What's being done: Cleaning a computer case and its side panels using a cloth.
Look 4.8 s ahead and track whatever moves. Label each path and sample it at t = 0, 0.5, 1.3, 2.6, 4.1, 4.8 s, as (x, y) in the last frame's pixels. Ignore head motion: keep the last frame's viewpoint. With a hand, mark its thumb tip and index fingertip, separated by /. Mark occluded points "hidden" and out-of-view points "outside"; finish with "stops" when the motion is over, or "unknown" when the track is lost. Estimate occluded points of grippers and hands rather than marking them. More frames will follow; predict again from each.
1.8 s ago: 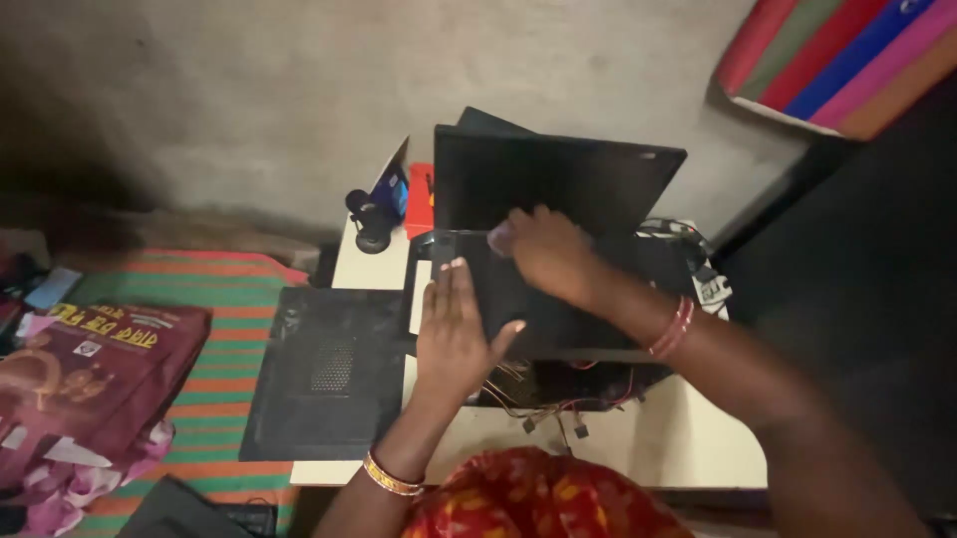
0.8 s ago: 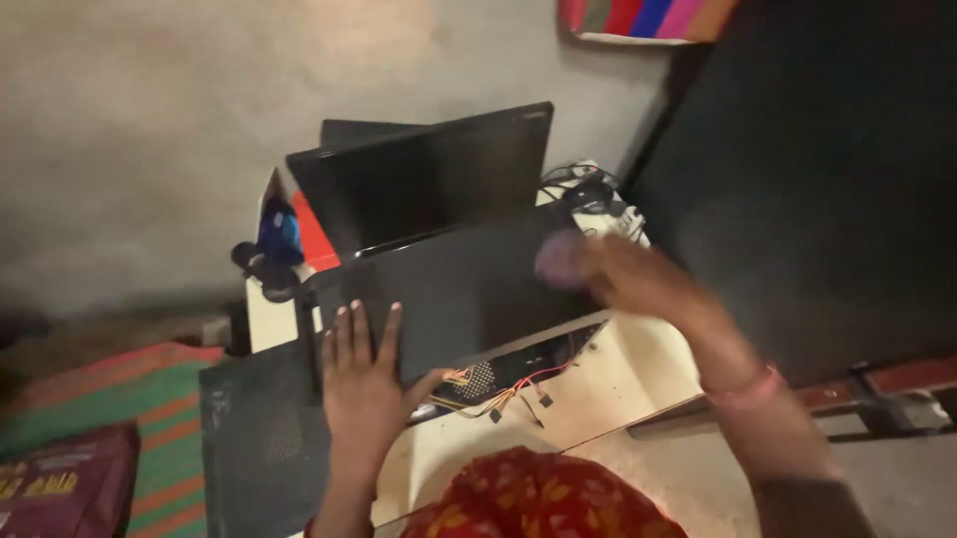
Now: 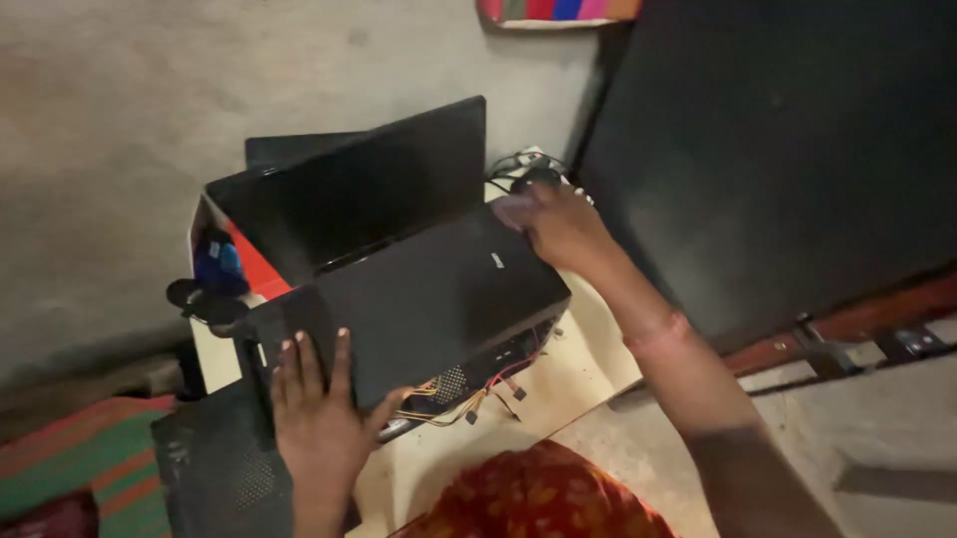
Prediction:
purple cloth: (514, 211) (566, 296) (507, 230) (497, 255) (285, 419) (267, 460)
left hand: (408, 389)/(341, 332) (408, 383)/(340, 327) (412, 392)/(345, 335) (396, 394)/(327, 346) (288, 471)/(269, 436) (275, 499)/(262, 473)
right hand: (531, 225)/(502, 213) (586, 324)/(551, 284) (514, 240)/(496, 220) (515, 270)/(477, 263) (456, 291)/(442, 268) (452, 294)/(441, 270)

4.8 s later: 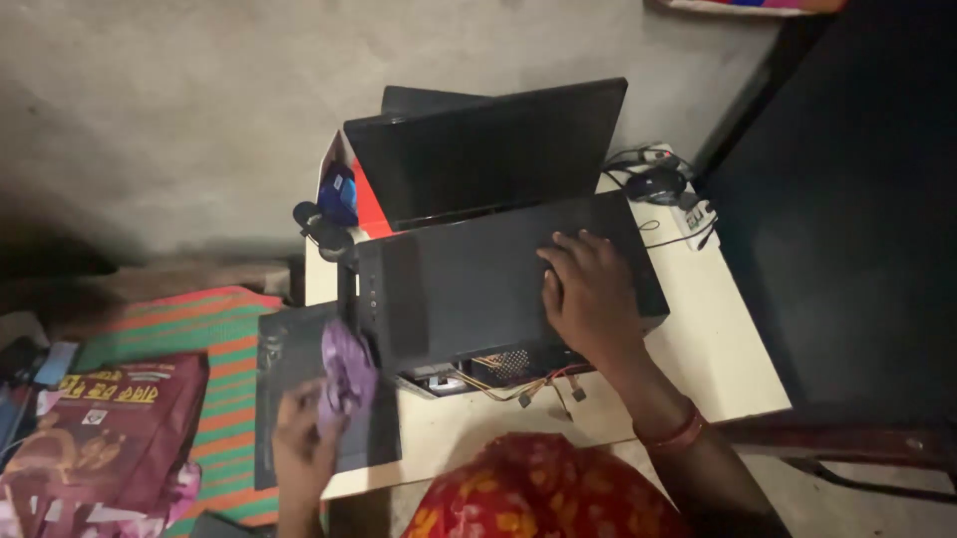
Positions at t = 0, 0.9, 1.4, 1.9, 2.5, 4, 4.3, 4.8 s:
purple cloth: (345, 374) (406, 355) (447, 351) (369, 243) (449, 276) (705, 401) (619, 366) (628, 336)
left hand: (344, 409)/(339, 383) (410, 380)/(413, 371) (434, 376)/(439, 373) (351, 266)/(354, 238) (431, 323)/(452, 299) (466, 352)/(455, 288) stops
right hand: (551, 275)/(546, 249) (549, 278)/(541, 251) (557, 288)/(540, 250) (552, 290)/(540, 254) (531, 294)/(523, 256) (696, 409)/(675, 368) (613, 377)/(607, 354) (604, 352)/(624, 337)

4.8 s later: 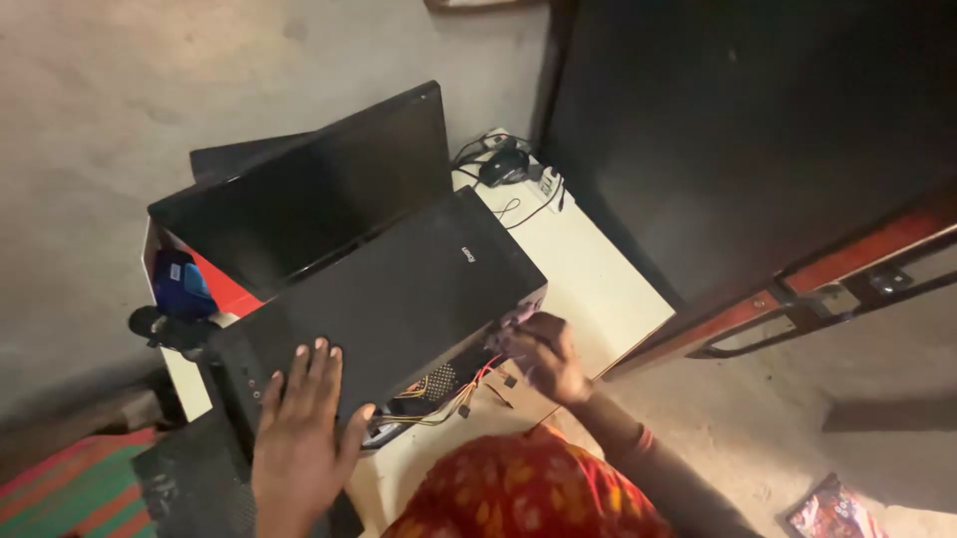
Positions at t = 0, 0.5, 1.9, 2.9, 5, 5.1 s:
purple cloth: (513, 323) (467, 325) (490, 194) (487, 191) (344, 304) (295, 371)
left hand: (364, 405)/(330, 349) (376, 401)/(336, 346) (394, 393)/(357, 334) (396, 387)/(361, 333) outside/(708, 531) (594, 519)/(621, 488)
right hand: (500, 346)/(508, 325) (489, 359)/(478, 331) (491, 194)/(469, 177) (498, 205)/(478, 186) (359, 312)/(297, 281) (342, 383)/(277, 384)

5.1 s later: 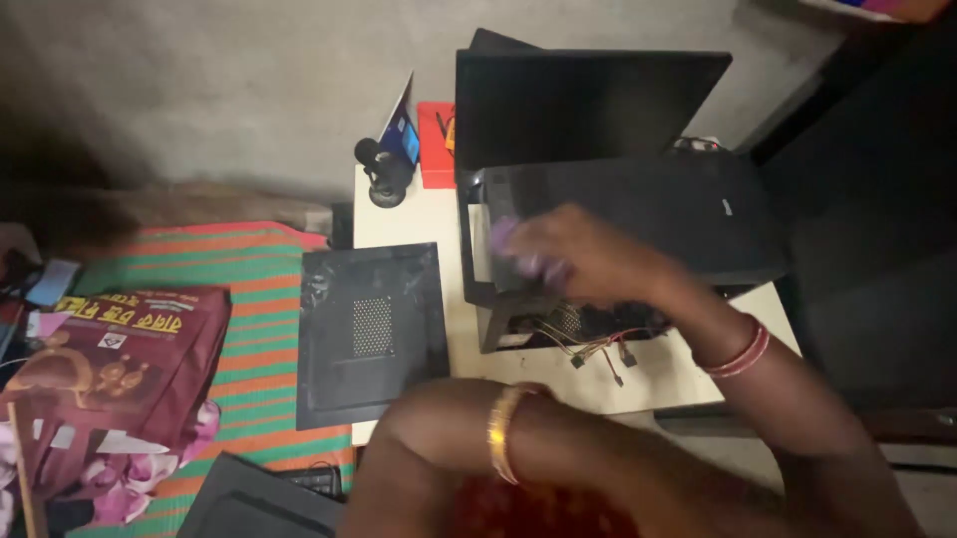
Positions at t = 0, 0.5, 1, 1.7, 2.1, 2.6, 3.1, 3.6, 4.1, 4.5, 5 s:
purple cloth: (520, 248) (518, 183) (521, 196) (480, 188) (507, 252) (543, 175) (506, 269) (522, 250) (539, 197) (583, 229) (587, 182)
left hand: (765, 499)/(800, 488) (556, 311)/(549, 310) (553, 322)/(543, 322) (545, 326)/(532, 324) (443, 275)/(434, 246) (466, 282)/(449, 239) (496, 295)/(503, 248) (505, 271)/(529, 243) (520, 240)/(554, 211) (565, 262)/(596, 234) (576, 220)/(605, 192)
right hand: (551, 278)/(504, 252) (455, 214)/(453, 200) (458, 238)/(451, 234) (524, 234)/(479, 234) (542, 275)/(483, 244) (558, 200)/(532, 180) (634, 243)/(631, 218) (615, 261)/(612, 246) (617, 255)/(611, 239) (660, 233)/(663, 198) (669, 222)/(672, 187)

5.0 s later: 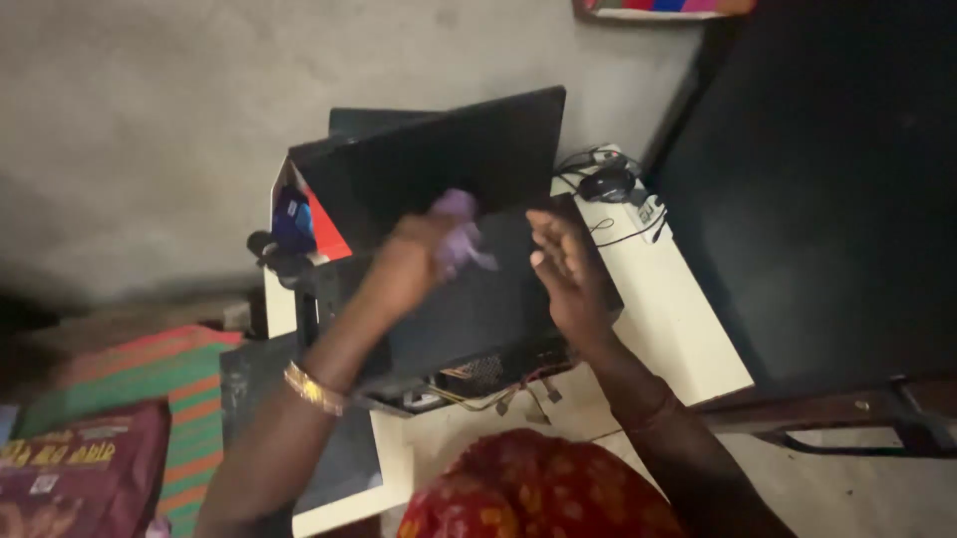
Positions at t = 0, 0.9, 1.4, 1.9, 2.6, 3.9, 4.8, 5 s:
purple cloth: (458, 232) (548, 260) (574, 308) (599, 321) (626, 286) (569, 253) (507, 262) (542, 235)
black computer case: (459, 303) (459, 303) (459, 303) (459, 303) (459, 328) (477, 317) (452, 326) (438, 327)
left hand: (456, 270)/(477, 238) (494, 350)/(487, 288) (493, 341)/(488, 284) (343, 385)/(327, 342) (351, 389)/(333, 351) (438, 321)/(435, 288) (420, 304)/(408, 272) (429, 301)/(408, 273)
right hand: (537, 260)/(538, 223) (575, 235)/(557, 212) (609, 349)/(613, 325) (600, 341)/(591, 315) (631, 301)/(629, 270) (563, 283)/(554, 269) (518, 271)/(515, 255) (534, 257)/(529, 235)

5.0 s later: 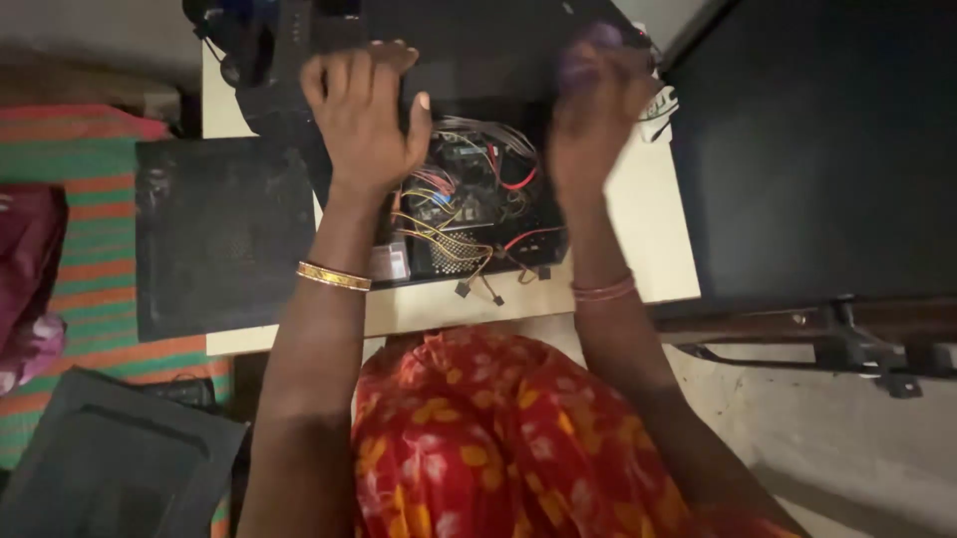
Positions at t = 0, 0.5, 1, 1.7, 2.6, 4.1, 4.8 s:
purple cloth: (589, 57) (462, 107) (449, 104) (380, 95) (377, 172) (518, 111) (618, 142)
black computer case: (441, 120) (462, 107) (459, 110) (458, 118) (452, 122) (448, 107) (452, 109)
left hand: (429, 96)/(410, 49) (433, 101)/(426, 75) (410, 139)/(407, 106) (347, 149)/(344, 123) (364, 201)/(368, 175) (458, 107)/(441, 33) (477, 100)/(480, 53)
right hand: (567, 86)/(574, 50) (470, 140)/(480, 71) (474, 136)/(502, 34) (463, 124)/(484, 57) (455, 145)/(475, 70) (545, 112)/(564, 60) (606, 156)/(642, 113)

